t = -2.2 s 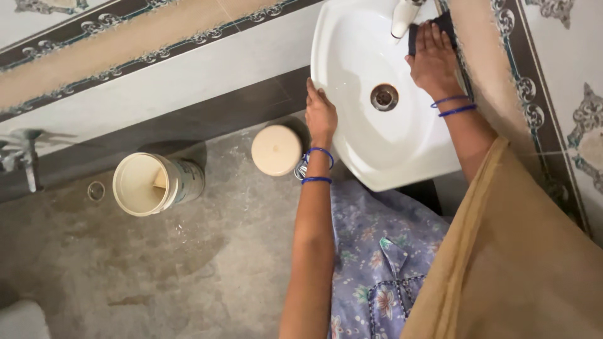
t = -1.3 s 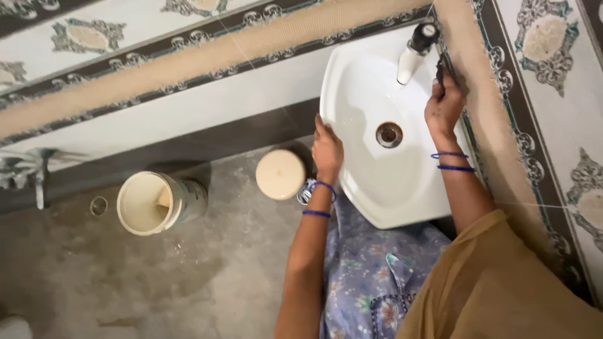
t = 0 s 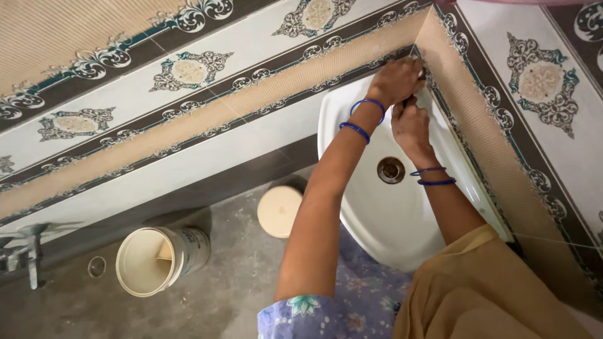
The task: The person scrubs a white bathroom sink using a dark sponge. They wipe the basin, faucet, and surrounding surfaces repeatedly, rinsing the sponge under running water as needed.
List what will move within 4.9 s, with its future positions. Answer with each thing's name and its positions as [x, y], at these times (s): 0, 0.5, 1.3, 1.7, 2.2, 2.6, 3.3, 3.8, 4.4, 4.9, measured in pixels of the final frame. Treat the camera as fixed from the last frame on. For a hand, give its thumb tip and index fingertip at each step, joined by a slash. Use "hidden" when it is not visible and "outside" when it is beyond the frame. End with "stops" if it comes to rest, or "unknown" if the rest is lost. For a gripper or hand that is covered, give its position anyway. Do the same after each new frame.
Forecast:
dark scrub sponge: [398, 109] [398, 123] [394, 135] [382, 138] [394, 106] [399, 95] [393, 102] [391, 113] [430, 124] [421, 111]
left hand: [422, 82]/[417, 66] [423, 77]/[414, 69] [428, 76]/[413, 70] [390, 79]/[386, 75] [393, 110]/[406, 110] [381, 121]/[396, 120] [413, 55]/[416, 60] [379, 117]/[386, 119] [365, 104]/[367, 105] [397, 75]/[408, 73]
right hand: [397, 100]/[406, 99] [409, 102]/[400, 116] [402, 123]/[391, 115] [397, 129]/[386, 126] [390, 112]/[389, 105] [381, 116]/[383, 106] [390, 110]/[405, 95] [391, 121]/[404, 105] [420, 140]/[419, 121] [404, 128]/[416, 108]

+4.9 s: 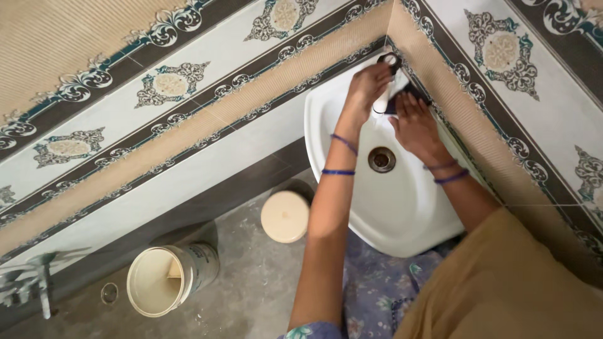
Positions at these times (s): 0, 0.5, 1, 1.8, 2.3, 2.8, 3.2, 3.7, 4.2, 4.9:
dark scrub sponge: [405, 99] [404, 89] [397, 107] [349, 79] [324, 92] [304, 107] [300, 153] [317, 192] [321, 195] [395, 226]
left hand: [378, 67]/[388, 64] [350, 126]/[352, 122] [323, 158]/[309, 143] [318, 160]/[306, 143] [316, 160]/[298, 145] [313, 160]/[296, 146] [289, 170]/[280, 161] [283, 180]/[290, 167] [298, 178]/[295, 168] [330, 186]/[318, 162]
right hand: [391, 118]/[400, 97] [395, 108]/[391, 89] [399, 128]/[387, 110] [348, 89]/[357, 74] [328, 102]/[328, 95] [304, 119]/[301, 104] [303, 164]/[295, 153] [315, 201]/[311, 192] [325, 219]/[314, 201] [393, 235]/[387, 218]

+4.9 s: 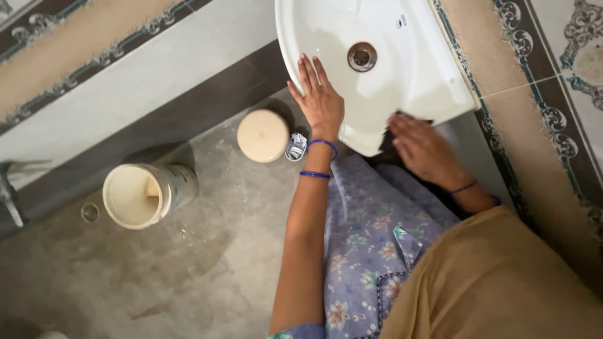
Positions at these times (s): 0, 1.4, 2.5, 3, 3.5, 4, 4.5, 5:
dark scrub sponge: [399, 130] outside [316, 5] [359, 106] [338, 8] [358, 92] [384, 81] [393, 83]
left hand: [325, 91]/[312, 58] [331, 90]/[315, 60] [331, 87]/[315, 60] [338, 86]/[322, 69] [330, 87]/[320, 72] [327, 85]/[324, 78] stops
right hand: [396, 141]/[391, 121] [388, 5]/outside [311, 12]/outside [355, 110]/[349, 101] [343, 27]/[322, 12] [357, 103]/[343, 88] [386, 80]/[376, 79] [371, 19]/[369, 23]

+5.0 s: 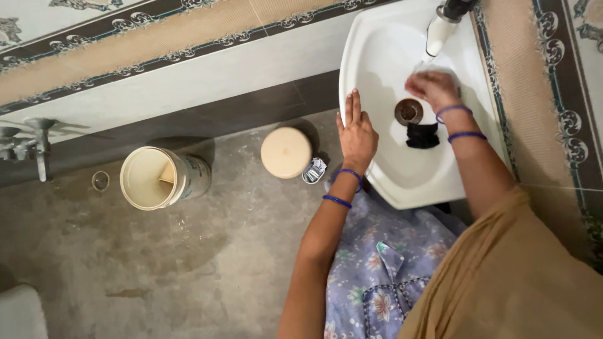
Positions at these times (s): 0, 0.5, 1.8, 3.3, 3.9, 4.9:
dark scrub sponge: [422, 136] [422, 136] [422, 136] [413, 129] [385, 99] [385, 48]
black faucet knob: [460, 5] [460, 5] outside hidden hidden [466, 3]
left hand: [366, 125]/[363, 119] [384, 119]/[381, 111] [426, 65]/[427, 65] [364, 102]/[354, 81] [357, 102]/[350, 80] [357, 95]/[350, 72]
right hand: [415, 77]/[411, 79] [415, 45]/[419, 58] outside [414, 141]/[413, 130] [386, 107]/[382, 102] [379, 54]/[384, 37]

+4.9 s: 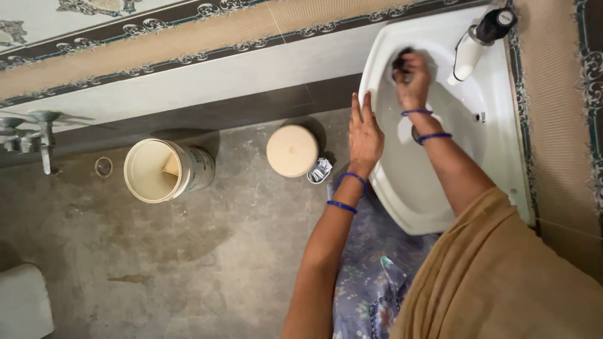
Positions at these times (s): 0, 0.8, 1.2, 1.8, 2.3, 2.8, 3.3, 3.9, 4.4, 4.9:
dark scrub sponge: [402, 62] [444, 107] [418, 79] [397, 158] [430, 93] [434, 96] [446, 110] [420, 79] [392, 140] [415, 46]
right hand: [396, 71]/[403, 55] [440, 116]/[442, 112] [419, 90]/[410, 80] [402, 171]/[391, 157] [432, 102]/[432, 97] [436, 104]/[438, 104] [444, 123]/[445, 121] [424, 88]/[419, 84] [392, 148]/[386, 139] [413, 55]/[421, 34]

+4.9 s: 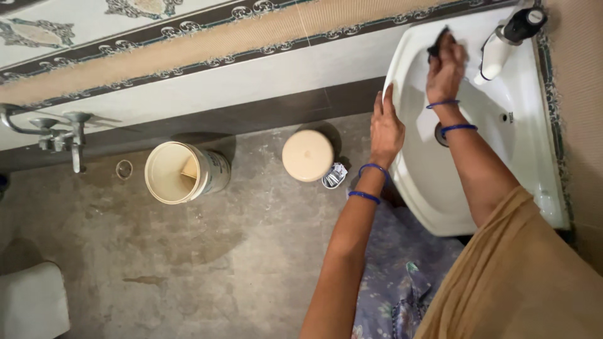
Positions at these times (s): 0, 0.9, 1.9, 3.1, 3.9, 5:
dark scrub sponge: [439, 44] [412, 61] [414, 163] [483, 201] [541, 167] [532, 63]
left hand: [392, 113]/[390, 84] [393, 103]/[388, 83] [392, 96]/[383, 80] [393, 96]/[380, 78] [392, 98]/[378, 79] [394, 111]/[380, 83]
right hand: [437, 53]/[446, 32] [420, 86]/[401, 58] [405, 175]/[404, 159] [463, 217]/[462, 195] [499, 182]/[532, 159] [474, 100]/[520, 62]

